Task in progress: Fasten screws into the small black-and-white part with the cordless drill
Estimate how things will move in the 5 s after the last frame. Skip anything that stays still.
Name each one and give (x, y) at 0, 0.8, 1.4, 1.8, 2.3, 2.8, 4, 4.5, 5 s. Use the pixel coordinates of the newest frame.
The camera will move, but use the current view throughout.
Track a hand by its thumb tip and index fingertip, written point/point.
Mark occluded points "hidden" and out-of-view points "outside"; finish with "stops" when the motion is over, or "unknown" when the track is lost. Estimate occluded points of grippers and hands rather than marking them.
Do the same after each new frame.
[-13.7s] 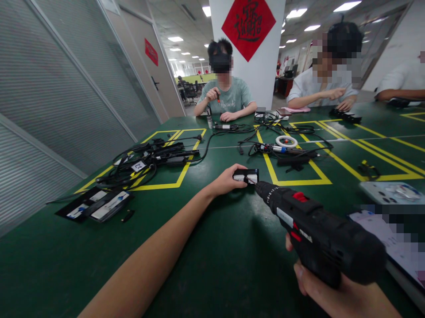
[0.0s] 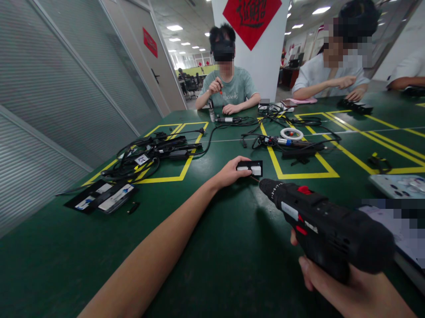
right hand: (304, 253)/(303, 264) (306, 257)/(307, 267) (308, 255)/(310, 272) (308, 256)/(314, 279) (307, 257)/(311, 275) (308, 257)/(311, 272) (305, 256)/(306, 268) (304, 255)/(308, 272) (303, 257)/(306, 268)

